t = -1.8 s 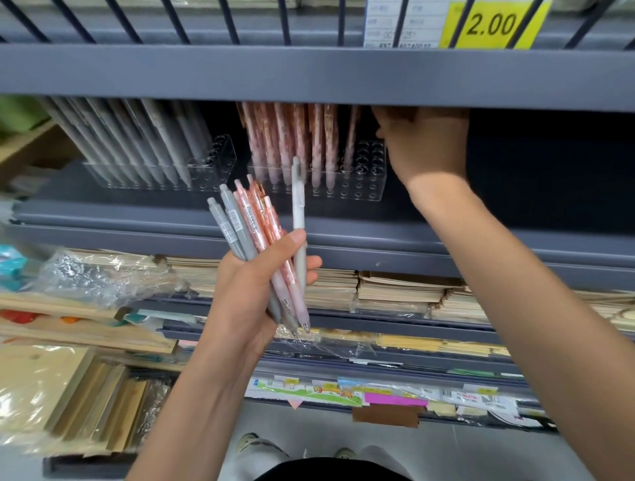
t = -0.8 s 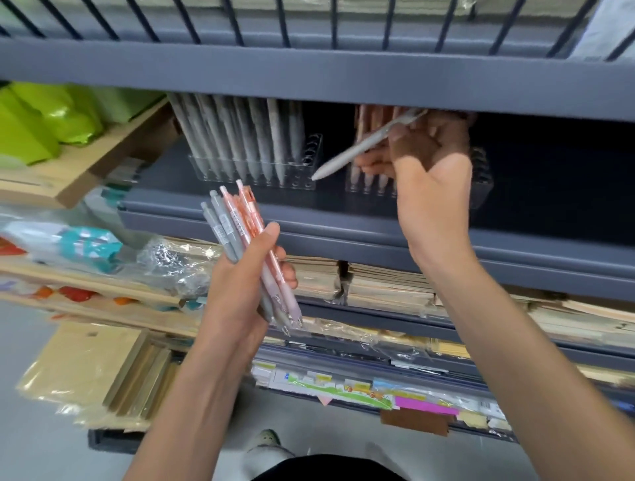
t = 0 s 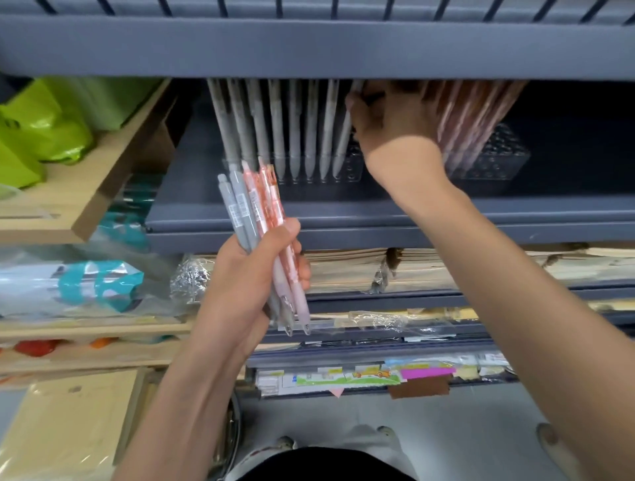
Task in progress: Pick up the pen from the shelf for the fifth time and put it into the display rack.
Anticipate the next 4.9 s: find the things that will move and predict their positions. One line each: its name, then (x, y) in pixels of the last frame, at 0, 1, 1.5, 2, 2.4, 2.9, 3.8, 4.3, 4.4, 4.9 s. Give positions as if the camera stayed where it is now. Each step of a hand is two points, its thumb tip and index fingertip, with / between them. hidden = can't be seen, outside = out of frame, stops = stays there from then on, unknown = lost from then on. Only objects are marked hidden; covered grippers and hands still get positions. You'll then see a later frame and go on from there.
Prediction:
bunch of gray and pink pens: (266, 243) (263, 253) (268, 248) (265, 245) (301, 243) (380, 222) (434, 215) stops
pink patterned pen: (286, 243) (291, 265) (296, 257) (292, 254) (328, 254) (443, 189) (533, 119) (508, 125) (520, 124) (520, 124)
pink patterned pen: hidden hidden hidden hidden hidden (397, 205) (454, 197) (471, 195) (472, 195) (515, 194)
pink patterned pen: hidden hidden hidden hidden hidden (382, 211) (432, 199) (437, 208) stops
left hand: (297, 221)/(290, 228) (306, 234)/(299, 234) (309, 227)/(302, 225) (305, 227)/(299, 225) (343, 232)/(338, 231) (424, 221)/(426, 221) (460, 201)/(456, 205) (476, 202)/(450, 199) (481, 203)/(445, 199) (471, 212)/(457, 203)

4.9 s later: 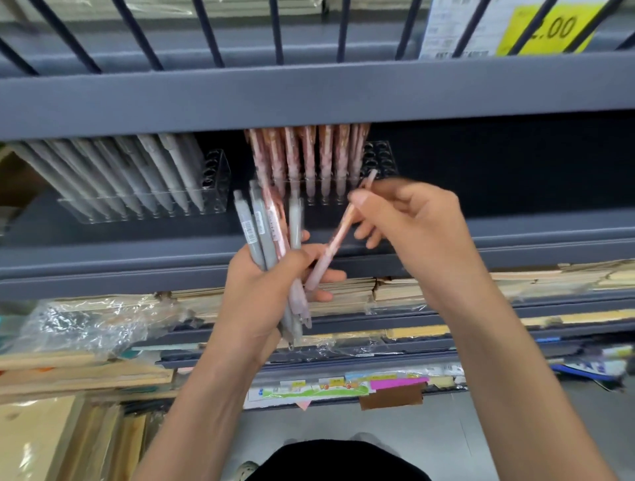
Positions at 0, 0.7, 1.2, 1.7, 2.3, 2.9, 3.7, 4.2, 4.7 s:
bunch of gray and pink pens: (276, 256) (248, 257) (250, 271) (282, 284) (126, 296) (61, 302) (115, 293) (233, 282) (315, 277)
pink patterned pen: (340, 233) (363, 156) (365, 154) (365, 154) hidden hidden hidden hidden hidden
light gray pen: (296, 243) (277, 241) (284, 252) (325, 254) (245, 140) (227, 142) (209, 145) stops
pink patterned pen: hidden hidden hidden hidden hidden hidden (149, 286) (269, 257) (370, 219)
pink patterned pen: (281, 243) (250, 247) (254, 260) (286, 269) (127, 281) (70, 285) (122, 278) (241, 270) (322, 266)
gray pen: hidden hidden hidden hidden hidden hidden hidden (223, 262) (306, 256)
gray pen: hidden hidden hidden hidden hidden hidden hidden (210, 263) (295, 257)
left hand: (315, 249)/(308, 238) (270, 232)/(290, 243) (279, 245)/(294, 250) (315, 266)/(319, 260) (118, 250)/(158, 261) (81, 263)/(93, 275) (145, 265)/(157, 265) (258, 264)/(276, 266) (341, 252)/(353, 267)
right hand: (353, 196)/(348, 204) (381, 119)/(372, 124) (393, 130)/(378, 125) (327, 227)/(325, 227) (245, 153)/(247, 162) (225, 124)/(226, 130) (152, 236)/(152, 239) (277, 200)/(276, 206) (376, 210)/(370, 204)

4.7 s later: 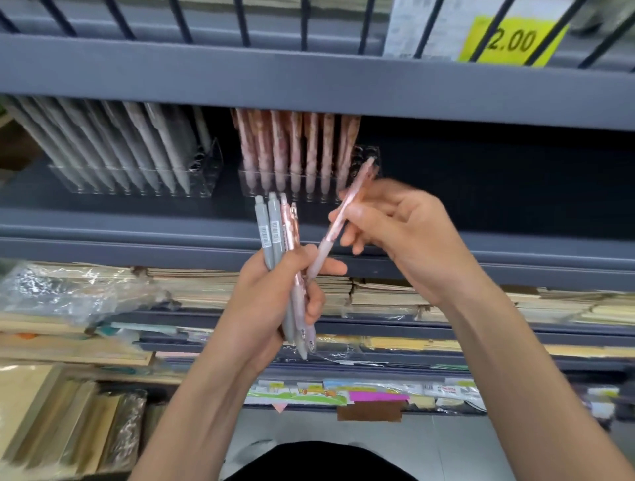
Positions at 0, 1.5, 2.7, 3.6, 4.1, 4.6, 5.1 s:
bunch of gray and pink pens: (285, 268) (242, 260) (256, 249) (271, 260) (266, 266) (265, 265) (265, 255)
pink patterned pen: (342, 216) (358, 144) hidden hidden hidden hidden hidden
pink patterned pen: (293, 258) (271, 245) (306, 234) (362, 144) (359, 144) hidden hidden
pink patterned pen: hidden (253, 250) (271, 251) (291, 257) (291, 260) (297, 266) (421, 155)
gray pen: (278, 246) (242, 240) (260, 231) (270, 241) (262, 251) (271, 252) (273, 241)
gray pen: (267, 246) (220, 243) (242, 231) (249, 244) (245, 254) (255, 252) (258, 242)
left hand: (313, 247)/(324, 263) (269, 234)/(281, 257) (287, 224)/(294, 240) (289, 225)/(298, 241) (285, 245)/(299, 248) (298, 252)/(310, 267) (282, 227)/(282, 260)
right hand: (349, 208)/(345, 201) (376, 133)/(371, 128) (326, 191)/(321, 203) (383, 113)/(384, 96) (370, 107)/(373, 94) (305, 221)/(306, 232) (471, 148)/(467, 141)

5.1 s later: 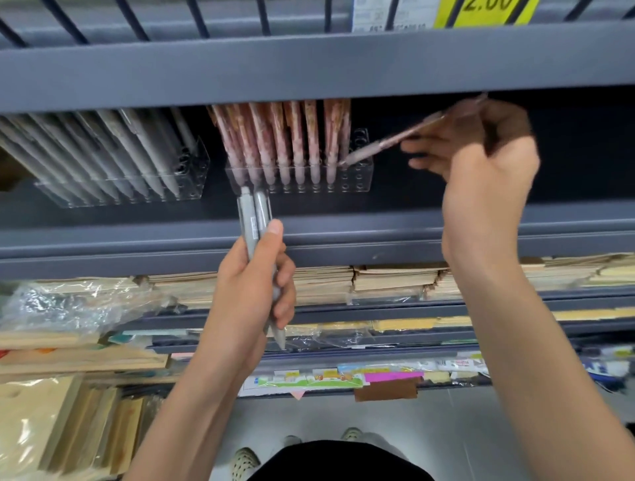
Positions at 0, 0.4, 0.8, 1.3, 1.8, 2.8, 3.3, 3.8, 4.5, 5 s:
bunch of gray and pink pens: (260, 253) (254, 255) (242, 263) (231, 263) (186, 265) (57, 273) (72, 280) hidden hidden hidden
pink patterned pen: (409, 133) (366, 124) (348, 134) (347, 134) hidden hidden hidden hidden hidden hidden
gray pen: (266, 238) (274, 244) (267, 250) (257, 249) (221, 253) (171, 129) (164, 131) (158, 134) stops
light gray pen: hidden (252, 260) (246, 268) (232, 267) (187, 268) (46, 275) (63, 271) (74, 267) (139, 236) (154, 134)
gray pen: (251, 240) (242, 246) (227, 252) (217, 250) (176, 252) (47, 261) (62, 272) (70, 283) (121, 282) (97, 284)
left hand: (273, 222)/(277, 255) (274, 233)/(278, 245) (257, 231)/(273, 233) (245, 252)/(268, 240) (208, 244)/(231, 259) (74, 254)/(64, 272) (74, 268)/(86, 266) (89, 269)/(92, 274) (134, 276)/(147, 266) (93, 281)/(116, 276)
right hand: (460, 120)/(456, 114) (398, 102)/(388, 117) (351, 80)/(359, 77) (349, 85)/(353, 94) (331, 157)/(311, 149) (198, 146)/(214, 167) (178, 107)/(172, 138) (141, 150)/(133, 165) (147, 203)/(155, 198) (198, 122)/(218, 139)

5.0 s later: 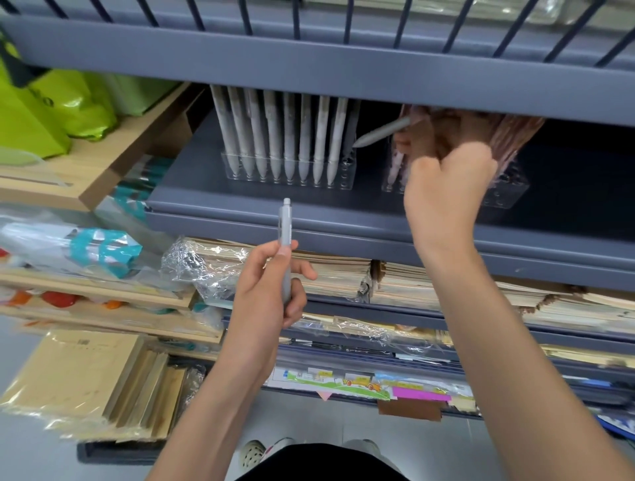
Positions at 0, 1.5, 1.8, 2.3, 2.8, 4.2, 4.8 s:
light gray pen: (389, 129) (350, 131) (350, 131) hidden hidden hidden hidden
gray pen: (286, 250) (326, 199) (384, 149) (350, 139) (348, 139) (348, 139) hidden
left hand: (286, 247)/(298, 246) (313, 232)/(314, 212) (243, 163)/(208, 142) (262, 161)/(252, 142) (260, 159)/(250, 138) (219, 153)/(225, 151) outside
right hand: (422, 124)/(419, 142) (327, 192)/(323, 191) (414, 136)/(410, 131) (369, 108)/(363, 112) (352, 142)/(353, 141) (378, 170)/(370, 159) outside

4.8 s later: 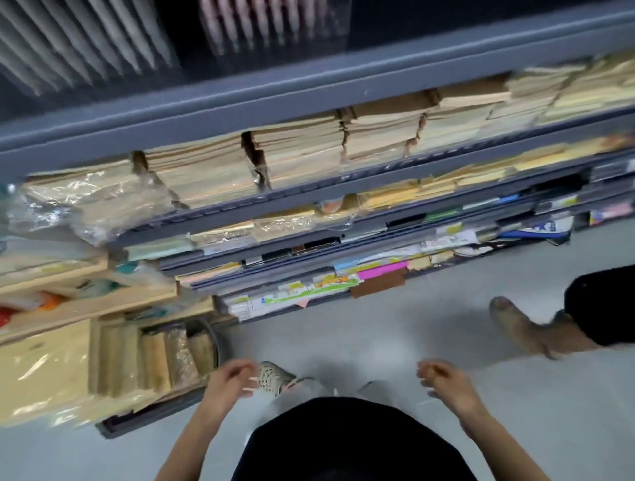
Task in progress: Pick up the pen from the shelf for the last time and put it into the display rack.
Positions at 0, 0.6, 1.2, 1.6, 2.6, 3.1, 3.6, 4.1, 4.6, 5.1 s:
left hand: (248, 371)/(256, 372) (368, 342)/(376, 346) outside outside outside outside outside outside outside outside
right hand: (422, 375)/(417, 377) (530, 387)/(524, 384) outside outside outside outside outside outside outside outside

